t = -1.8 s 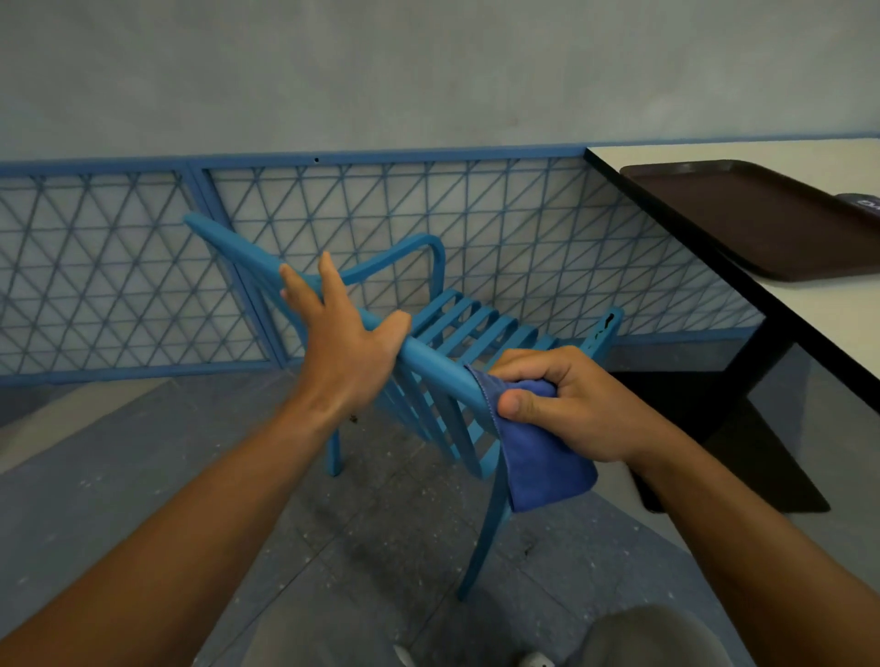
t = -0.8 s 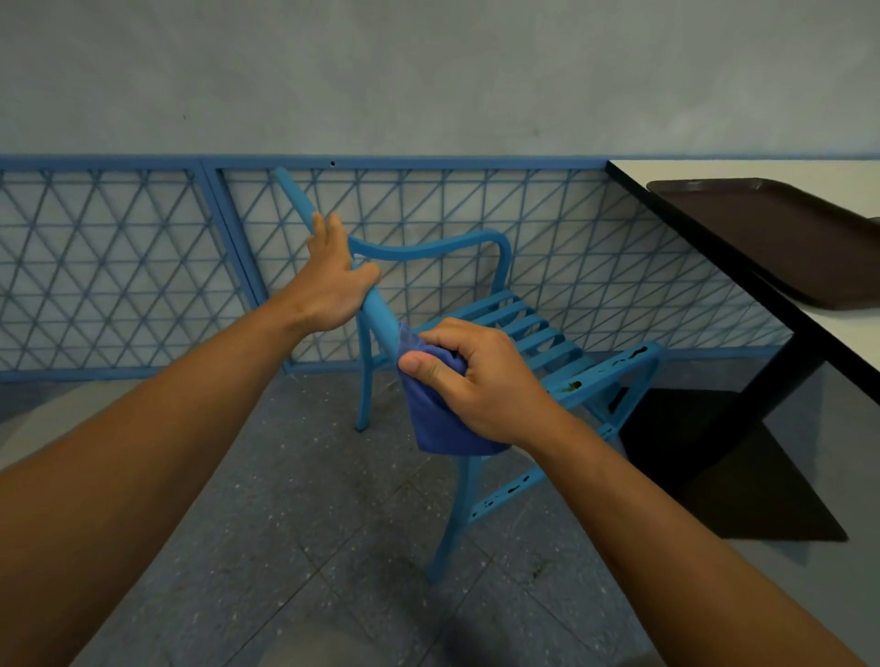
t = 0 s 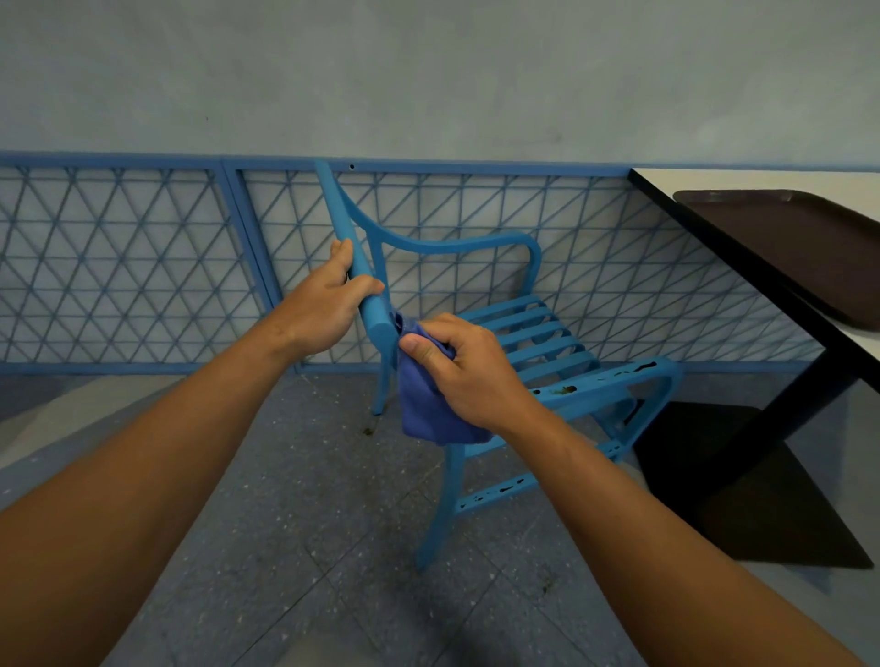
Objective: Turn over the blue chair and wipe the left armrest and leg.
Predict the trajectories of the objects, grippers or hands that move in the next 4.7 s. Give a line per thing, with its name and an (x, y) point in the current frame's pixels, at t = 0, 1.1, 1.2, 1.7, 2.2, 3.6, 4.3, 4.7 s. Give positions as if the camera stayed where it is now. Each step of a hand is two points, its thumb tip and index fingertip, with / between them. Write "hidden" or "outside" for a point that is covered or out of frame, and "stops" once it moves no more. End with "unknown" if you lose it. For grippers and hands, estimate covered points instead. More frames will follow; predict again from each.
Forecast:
dark blue cloth: (429, 396) (393, 387) (404, 398) (417, 407) (487, 432) (510, 430) (472, 436) (468, 435)
left hand: (380, 285)/(384, 266) (368, 285)/(362, 247) (370, 285)/(362, 245) (379, 298)/(368, 253) (424, 325)/(416, 343) (454, 367)/(446, 372) stops
right hand: (408, 334)/(417, 363) (387, 330)/(389, 312) (399, 346)/(403, 328) (416, 363)/(416, 341) (486, 380)/(479, 367) (508, 404)/(504, 386) (458, 404)/(463, 378) (456, 405)/(464, 380)

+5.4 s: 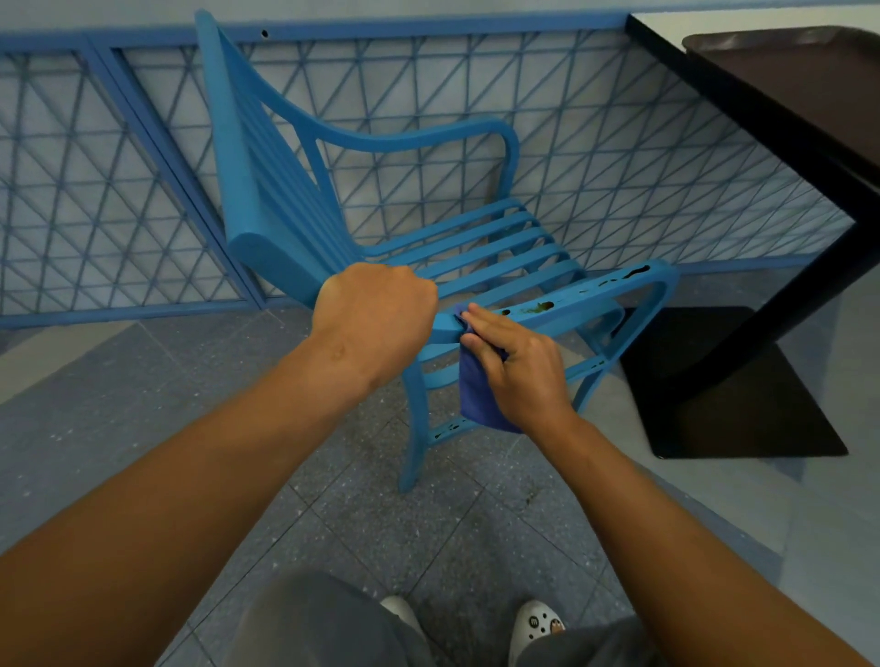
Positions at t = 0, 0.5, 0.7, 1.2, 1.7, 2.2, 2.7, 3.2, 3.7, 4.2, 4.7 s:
blue slatted armchair: (429, 261) (431, 258) (432, 256) (432, 257) (433, 260) (426, 285) (425, 294) (431, 300) (428, 298) stops
dark blue cloth: (478, 385) (484, 393) (507, 362) (512, 364) (509, 369) (487, 442) (425, 429) (437, 432) (440, 432) (433, 428) (430, 433)
left hand: (414, 303)/(402, 306) (436, 313)/(417, 311) (452, 317)/(423, 319) (455, 321)/(417, 314) (454, 314)/(426, 313) (379, 393)/(401, 372) (409, 362)/(414, 346) (413, 384)/(420, 369) (411, 370)/(417, 370) stops
right hand: (468, 338)/(465, 312) (478, 345)/(472, 317) (508, 329)/(503, 305) (513, 326)/(508, 304) (509, 324)/(504, 302) (490, 383)/(476, 384) (414, 389)/(425, 386) (417, 405)/(431, 402) (424, 401)/(429, 403) (425, 390)/(428, 393) (425, 398)/(421, 392)

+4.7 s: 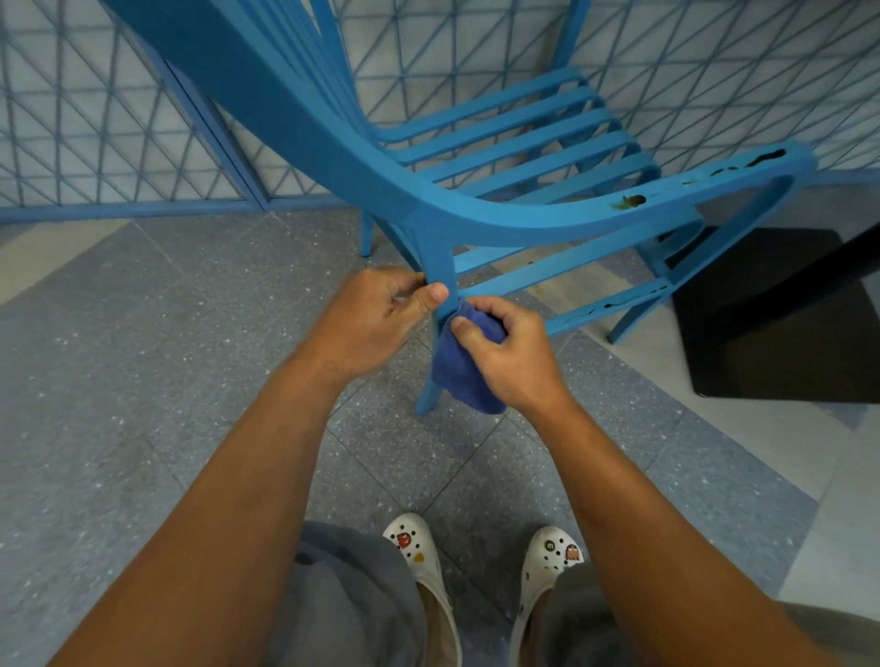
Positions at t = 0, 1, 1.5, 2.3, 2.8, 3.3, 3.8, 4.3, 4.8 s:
blue slatted armchair: (474, 168) (473, 173) (457, 177) (459, 173) (468, 172) stops
dark blue cloth: (462, 362) (464, 376) (443, 296) (447, 323) (452, 381) (450, 382) (433, 352) (439, 353) (451, 369)
left hand: (444, 282)/(446, 285) (441, 274)/(452, 268) (408, 194)/(407, 178) (422, 206)/(415, 193) (445, 264)/(439, 253) (447, 276)/(452, 255) stops
right hand: (458, 319)/(453, 311) (456, 333)/(453, 326) (458, 222)/(471, 252) (452, 269)/(457, 277) (450, 341)/(447, 337) (450, 343)/(447, 340) (449, 311)/(448, 308) (450, 313)/(456, 292) (454, 325)/(452, 315)

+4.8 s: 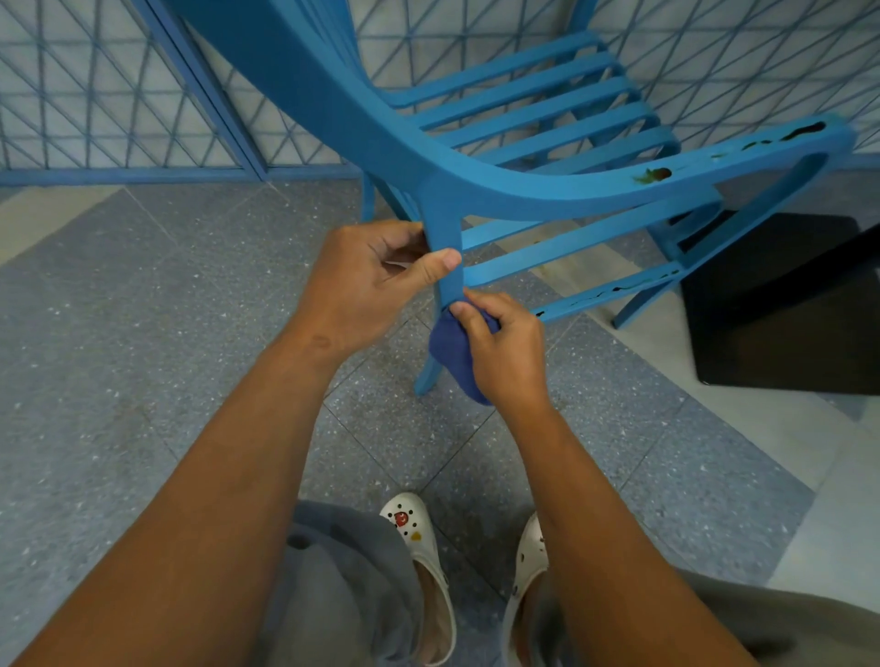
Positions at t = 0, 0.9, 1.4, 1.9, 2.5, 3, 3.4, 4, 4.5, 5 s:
blue slatted armchair: (484, 140) (501, 151) (508, 163) (513, 171) (514, 171) (510, 171) (511, 173) (513, 174) (513, 181) (512, 184)
dark blue cloth: (455, 351) (433, 374) (412, 372) (418, 365) (406, 392) (427, 383) (413, 379) (419, 383) (420, 387) (416, 381)
left hand: (451, 254)/(461, 232) (461, 290)/(459, 287) (457, 292)/(456, 291) (458, 292)/(459, 292) (462, 295)/(464, 288) (455, 324)/(455, 314) (454, 323)/(453, 318) (453, 320)/(456, 316) stops
right hand: (459, 305)/(458, 295) (469, 321)/(458, 328) (457, 327)/(448, 336) (464, 327)/(457, 332) (444, 358)/(435, 360) (457, 353)/(449, 355) (446, 362)/(434, 362) (446, 369)/(438, 357) (438, 365)/(435, 364) (442, 355)/(439, 357)

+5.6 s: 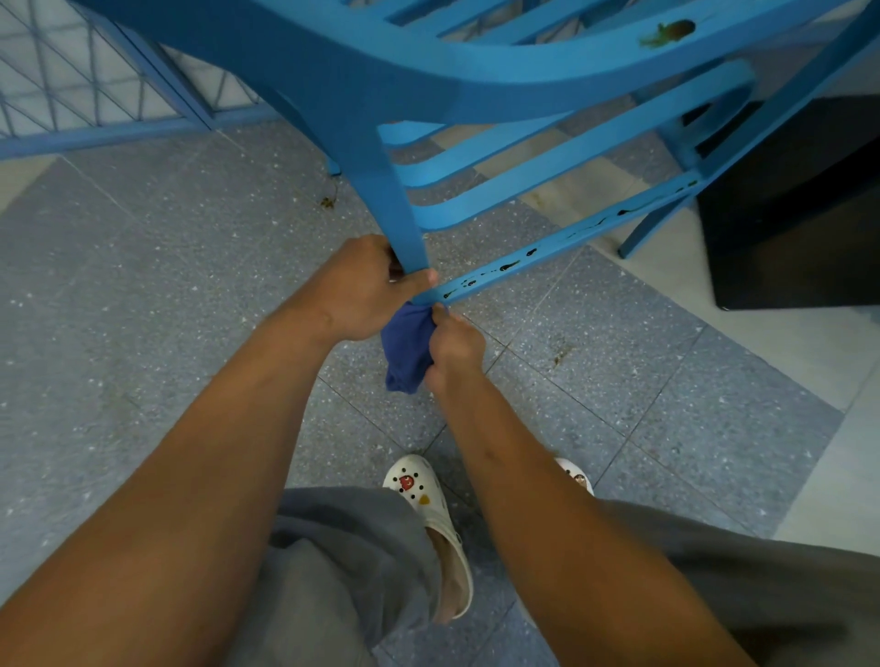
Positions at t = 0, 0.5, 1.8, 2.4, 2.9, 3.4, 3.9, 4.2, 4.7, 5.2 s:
blue slatted armchair: (474, 76) (472, 74) (466, 61) (467, 63) (462, 61) (469, 74) (464, 81) (459, 80) (419, 95) (400, 112)
dark blue cloth: (407, 345) (404, 354) (443, 327) (458, 327) (490, 317) (518, 304) (515, 294) (542, 287) (489, 315) (479, 325)
left hand: (431, 273)/(416, 286) (436, 272)/(423, 275) (437, 277)/(423, 268) (436, 267)/(423, 263) (459, 277)/(426, 336) (492, 312)/(476, 273) (486, 298)/(475, 256) (484, 298)/(470, 252) (445, 308)/(432, 255) (422, 322)/(407, 272)
right hand: (432, 312)/(422, 317) (420, 315)/(409, 323) (439, 290)/(441, 302) (449, 294)/(450, 305) (478, 274)/(476, 283) (511, 263)/(511, 266) (513, 253)/(515, 266) (538, 247)/(539, 252) (481, 271)/(482, 282) (475, 289)/(476, 287)

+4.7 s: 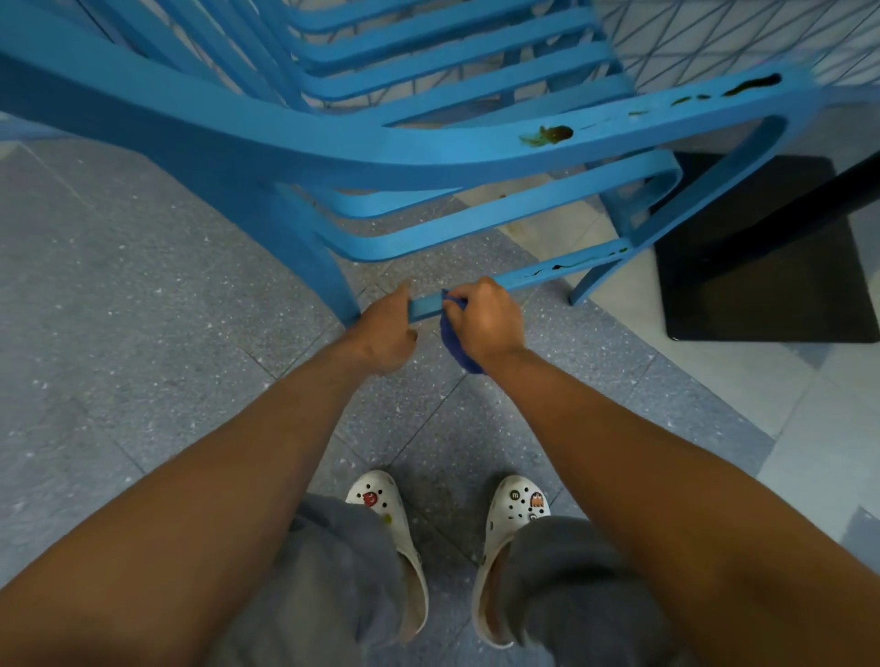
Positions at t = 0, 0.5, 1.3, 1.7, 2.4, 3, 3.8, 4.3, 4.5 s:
blue slatted armchair: (399, 127) (380, 140) (380, 145) (381, 144) (382, 144) (383, 144) (384, 147) (387, 149) (391, 150)
dark blue cloth: (455, 336) (446, 345) (452, 331) (496, 328) (485, 332) (510, 326) (498, 337) (530, 331) (518, 338)
left hand: (414, 327)/(404, 275) (391, 339)/(379, 290) (405, 315)/(405, 306) (404, 315)/(403, 303) (403, 315)/(404, 302) (403, 314)/(407, 307) (459, 329)/(464, 299) (482, 347)/(480, 292) (481, 348)/(478, 294)
right hand: (449, 293)/(450, 303) (443, 311)/(445, 308) (454, 311)/(452, 310) (513, 287)/(510, 290) (495, 291)/(496, 294) (528, 282)/(525, 289) (509, 297)/(511, 299) (554, 292)/(551, 300) (538, 295)/(542, 308)

